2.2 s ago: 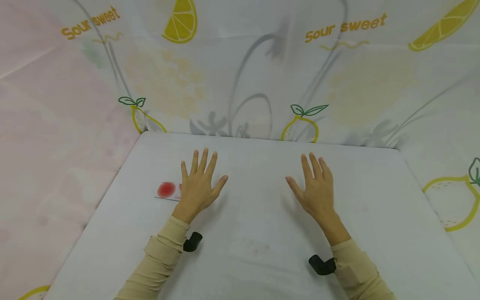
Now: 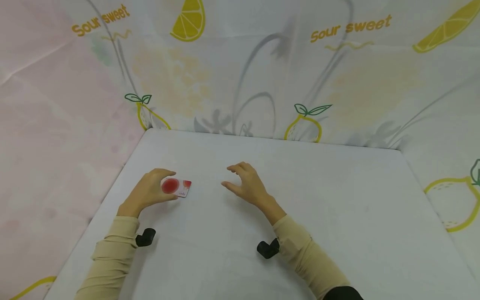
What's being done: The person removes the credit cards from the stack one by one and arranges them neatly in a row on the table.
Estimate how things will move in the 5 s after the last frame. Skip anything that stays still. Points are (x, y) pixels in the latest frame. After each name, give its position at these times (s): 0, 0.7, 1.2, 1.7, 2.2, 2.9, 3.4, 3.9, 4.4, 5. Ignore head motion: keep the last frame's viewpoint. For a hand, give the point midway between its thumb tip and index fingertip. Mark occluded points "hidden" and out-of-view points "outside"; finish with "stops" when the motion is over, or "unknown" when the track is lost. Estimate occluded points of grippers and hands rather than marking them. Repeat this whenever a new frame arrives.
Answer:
right hand: (221, 177) (194, 182) (183, 186) (177, 192) (179, 191) (176, 191) (174, 189) (176, 188) (176, 187) (186, 184)

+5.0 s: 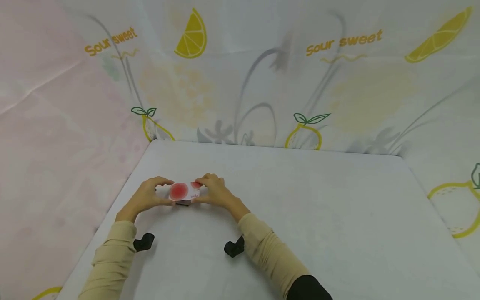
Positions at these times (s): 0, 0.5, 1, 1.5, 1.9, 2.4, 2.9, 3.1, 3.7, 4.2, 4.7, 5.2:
white card with red circle: (185, 192) (195, 188) (198, 186) (204, 186) (214, 186) (226, 185) (239, 186) (244, 186) (255, 185) (265, 186) (273, 186) (284, 188)
left hand: (169, 194) (179, 190) (182, 189) (188, 190) (199, 189) (211, 188) (223, 189) (228, 188) (240, 187) (249, 188) (257, 188) (268, 191)
right hand: (189, 192) (200, 190) (203, 187) (210, 188) (220, 187) (232, 186) (245, 188) (250, 188) (262, 187) (271, 188) (280, 188) (291, 190)

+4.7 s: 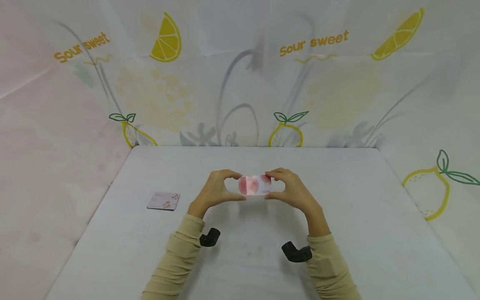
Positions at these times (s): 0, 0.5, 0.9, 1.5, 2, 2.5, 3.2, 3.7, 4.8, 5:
white card with red circle: (255, 185) (266, 187) (274, 187) (289, 188) (299, 190) (310, 192) (321, 191) (328, 191) (336, 194) (336, 194)
left hand: (239, 188) (250, 191) (259, 190) (274, 191) (285, 193) (295, 195) (308, 194) (314, 194) (323, 195) (323, 196)
right hand: (262, 186) (272, 188) (281, 188) (296, 189) (306, 191) (316, 193) (330, 191) (335, 191) (344, 193) (344, 195)

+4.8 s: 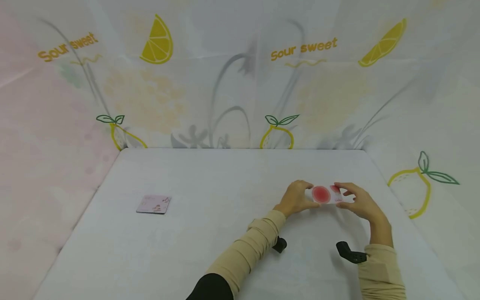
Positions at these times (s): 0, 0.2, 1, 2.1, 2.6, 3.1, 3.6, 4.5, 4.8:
white card with red circle: (326, 195) (326, 196) (330, 199) (337, 203) (336, 206) (335, 207) stops
left hand: (313, 197) (314, 198) (317, 200) (323, 205) (323, 208) (322, 208) (317, 204) (301, 198) (295, 197)
right hand: (333, 195) (333, 196) (336, 200) (341, 206) (341, 208) (341, 209) (342, 210) (335, 200) (328, 199)

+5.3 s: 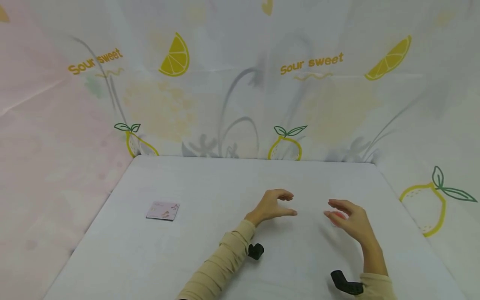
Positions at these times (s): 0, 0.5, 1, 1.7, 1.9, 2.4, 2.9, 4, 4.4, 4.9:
left hand: (291, 206) (269, 203) (240, 202) (201, 202) (198, 202) (192, 202) (183, 202) (164, 206) (155, 206) (150, 207)
right hand: (325, 208) (310, 203) (298, 203) (282, 201) (274, 199) (253, 200) (233, 200) (199, 203) (190, 205) (185, 204)

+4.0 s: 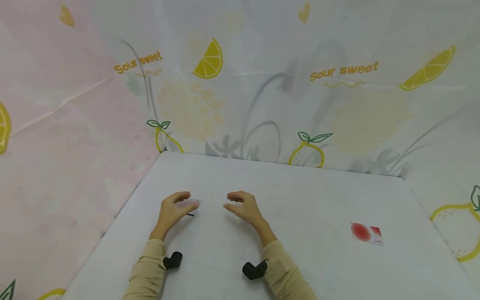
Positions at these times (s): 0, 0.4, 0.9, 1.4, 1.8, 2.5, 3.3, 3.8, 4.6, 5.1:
left hand: (188, 200) (180, 200) (174, 200) (174, 201) (177, 204) stops
right hand: (222, 201) (213, 202) (207, 201) (202, 204) (197, 209) (193, 209) (189, 208) (189, 207) (186, 207) (190, 205)

